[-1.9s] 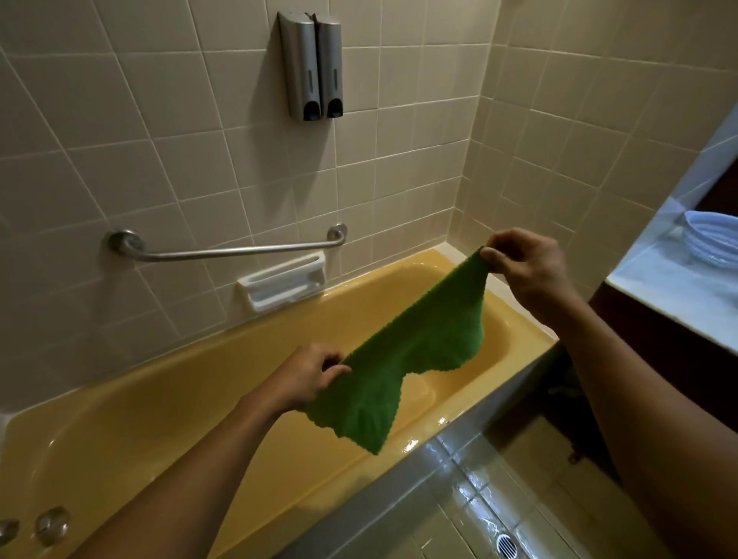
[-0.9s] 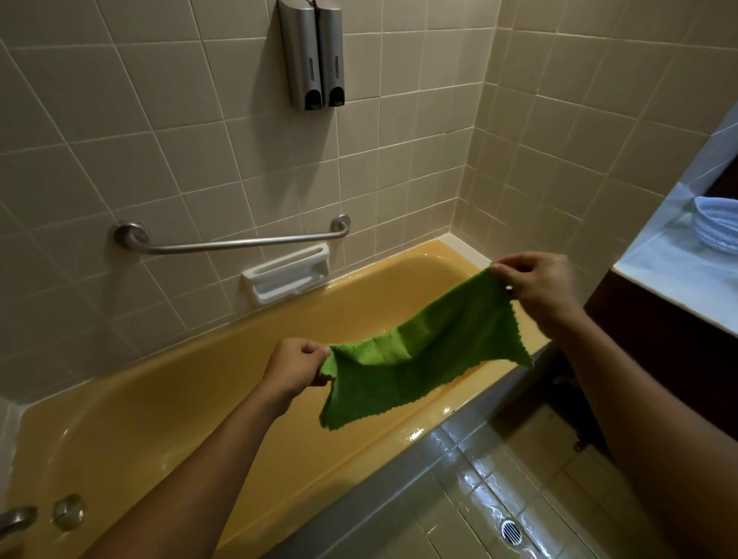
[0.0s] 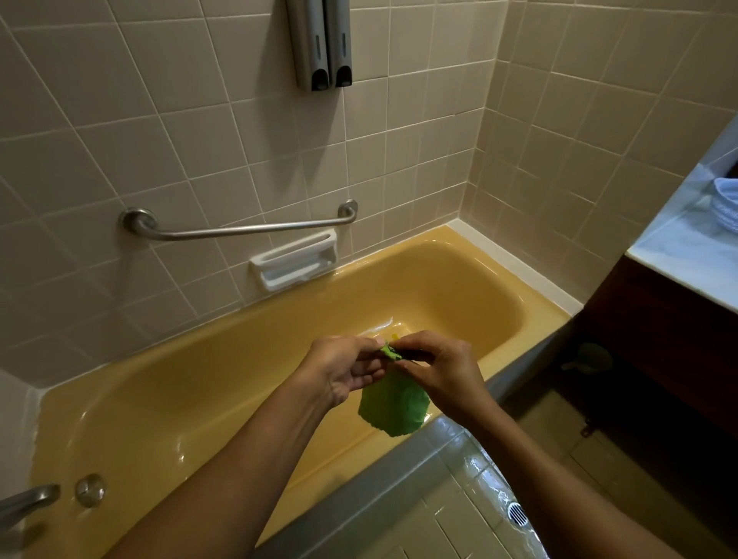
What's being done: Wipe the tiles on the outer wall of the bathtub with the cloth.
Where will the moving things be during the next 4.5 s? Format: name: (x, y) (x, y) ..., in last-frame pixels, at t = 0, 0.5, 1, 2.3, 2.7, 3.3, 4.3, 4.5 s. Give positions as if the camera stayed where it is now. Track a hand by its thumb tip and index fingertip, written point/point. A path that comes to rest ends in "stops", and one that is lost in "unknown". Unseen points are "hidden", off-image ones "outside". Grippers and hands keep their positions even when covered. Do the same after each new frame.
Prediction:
green cleaning cloth: (393, 402) (416, 394) (442, 365) (416, 348) (405, 357) (430, 403) (514, 291) (515, 279)
left hand: (383, 346)/(385, 345) (406, 352)/(415, 339) (432, 342)/(428, 329) (354, 330)/(347, 315) (348, 328)/(350, 293) (441, 345)/(446, 320) (483, 293)/(487, 291) (484, 286)/(488, 282)
right hand: (393, 367)/(389, 343) (428, 343)/(420, 332) (446, 309)/(439, 299) (488, 319)/(485, 312) (481, 313)/(477, 305) (443, 361)/(438, 353) (531, 278)/(529, 277) (530, 269)/(525, 266)

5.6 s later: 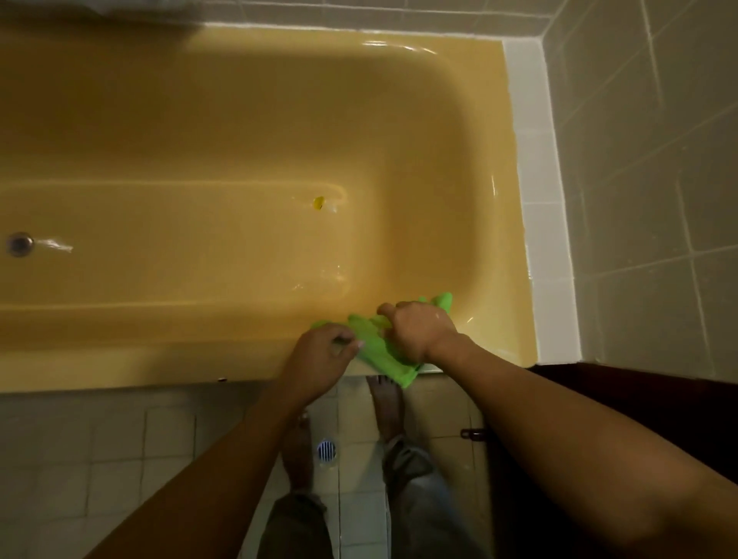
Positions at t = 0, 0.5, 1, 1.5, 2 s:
green cleaning cloth: (386, 343) (380, 345) (387, 342) (395, 331) (381, 304)
left hand: (360, 344)/(352, 341) (360, 349)/(348, 332) (323, 359)/(322, 327) (270, 350)/(271, 328) (223, 348)/(219, 339)
right hand: (381, 329)/(384, 315) (354, 321)/(370, 325) (341, 347)/(342, 323) (343, 324)/(349, 320) (337, 314)/(352, 313)

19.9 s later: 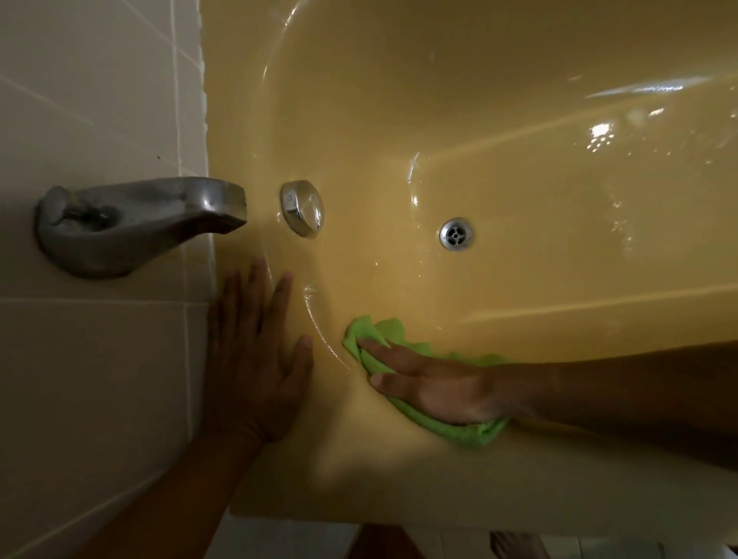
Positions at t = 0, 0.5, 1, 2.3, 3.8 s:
green cleaning cloth: hidden hidden (424, 316) (414, 372) (315, 240)

